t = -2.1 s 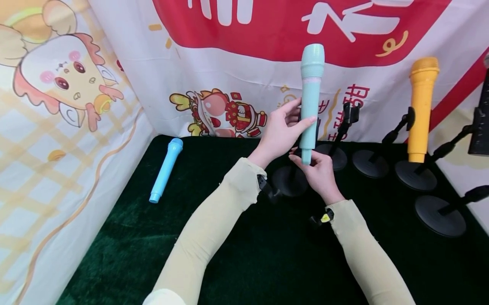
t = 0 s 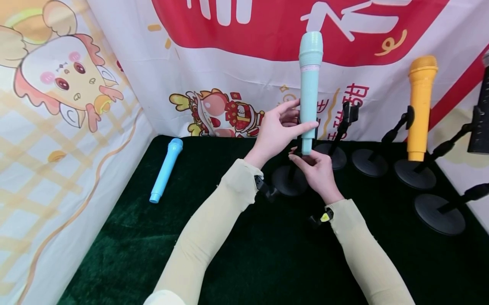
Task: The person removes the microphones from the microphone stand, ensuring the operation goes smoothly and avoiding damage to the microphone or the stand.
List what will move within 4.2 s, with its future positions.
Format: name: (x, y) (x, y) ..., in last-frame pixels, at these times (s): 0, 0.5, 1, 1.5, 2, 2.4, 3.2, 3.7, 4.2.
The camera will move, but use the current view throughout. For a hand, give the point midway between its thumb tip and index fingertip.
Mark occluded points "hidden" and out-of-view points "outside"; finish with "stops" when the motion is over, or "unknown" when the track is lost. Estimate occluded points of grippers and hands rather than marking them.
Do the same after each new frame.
mint green microphone: (309, 91) (310, 91) (309, 83) (303, 65) (286, 59) (279, 72) (262, 111) (258, 122) (253, 127)
left hand: (304, 111) (305, 110) (305, 103) (300, 88) (286, 80) (277, 94) (259, 126) (254, 135) (249, 140)

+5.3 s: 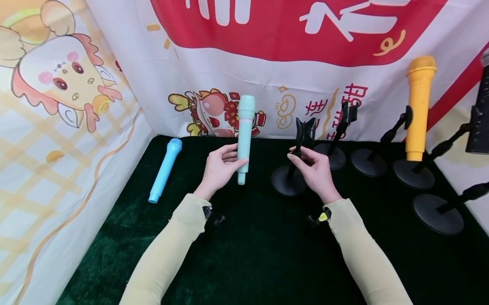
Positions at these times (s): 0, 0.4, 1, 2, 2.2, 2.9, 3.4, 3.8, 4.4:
mint green microphone: (244, 139) (237, 146) (227, 155) (194, 163) (188, 163) (179, 168) (178, 170) stops
left hand: (240, 151) (233, 157) (223, 166) (190, 171) (184, 171) (173, 174) (172, 175) (173, 176) (171, 171)

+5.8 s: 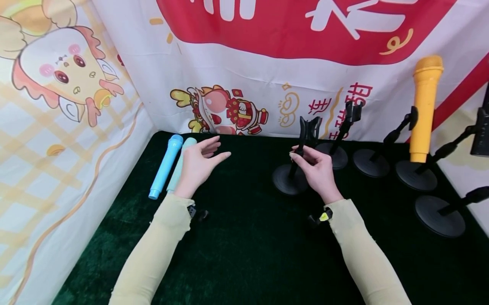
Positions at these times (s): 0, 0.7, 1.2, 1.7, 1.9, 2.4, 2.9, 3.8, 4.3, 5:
left hand: (221, 143) (255, 141) (280, 141) (296, 134) (301, 134) (302, 136) (302, 137) (301, 140) (299, 141) (297, 146)

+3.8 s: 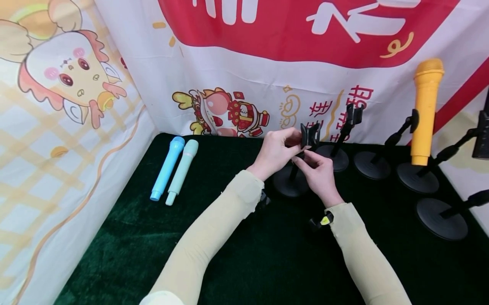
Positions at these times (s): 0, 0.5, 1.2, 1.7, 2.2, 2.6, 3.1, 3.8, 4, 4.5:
black microphone stand: (296, 165) (295, 165) (295, 166) (296, 165) (308, 165) (333, 169) (352, 174) (357, 176) stops
left hand: (302, 142) (300, 143) (298, 148) (301, 148) (305, 146) (286, 155) (276, 165) (271, 172) (270, 174) (264, 177)
right hand: (291, 154) (291, 156) (290, 159) (286, 170) (297, 170) (319, 173) (337, 178) (351, 180) (365, 175) (391, 146)

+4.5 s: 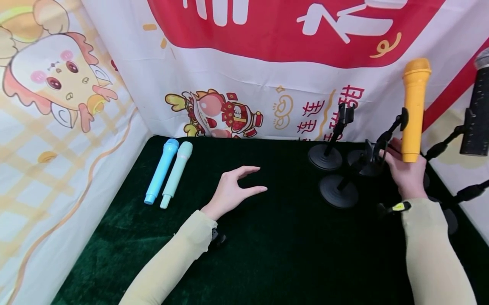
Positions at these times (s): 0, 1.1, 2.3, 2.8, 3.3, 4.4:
yellow microphone: (414, 109) (430, 113) hidden hidden (371, 139) (292, 137)
black microphone stand: (382, 141) (394, 146) hidden hidden (341, 177) (282, 176)
left hand: (258, 177) (254, 178) (256, 167) (255, 162) (254, 159) (256, 151)

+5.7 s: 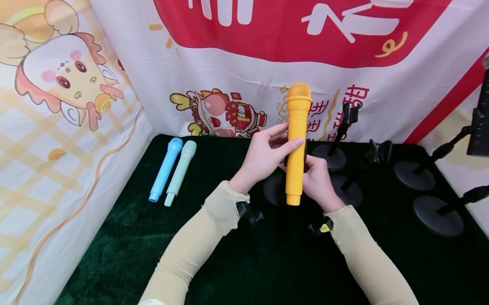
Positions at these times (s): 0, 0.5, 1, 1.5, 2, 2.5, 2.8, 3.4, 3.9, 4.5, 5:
yellow microphone: (296, 144) (296, 141) (297, 130) (297, 119) (296, 120) (297, 120) (296, 119) (297, 119) (298, 117) (298, 111) (298, 104)
left hand: (293, 132) (293, 128) (293, 117) (293, 106) (293, 113) (291, 128) (291, 132) (292, 131) (294, 128) (294, 123) (293, 114)

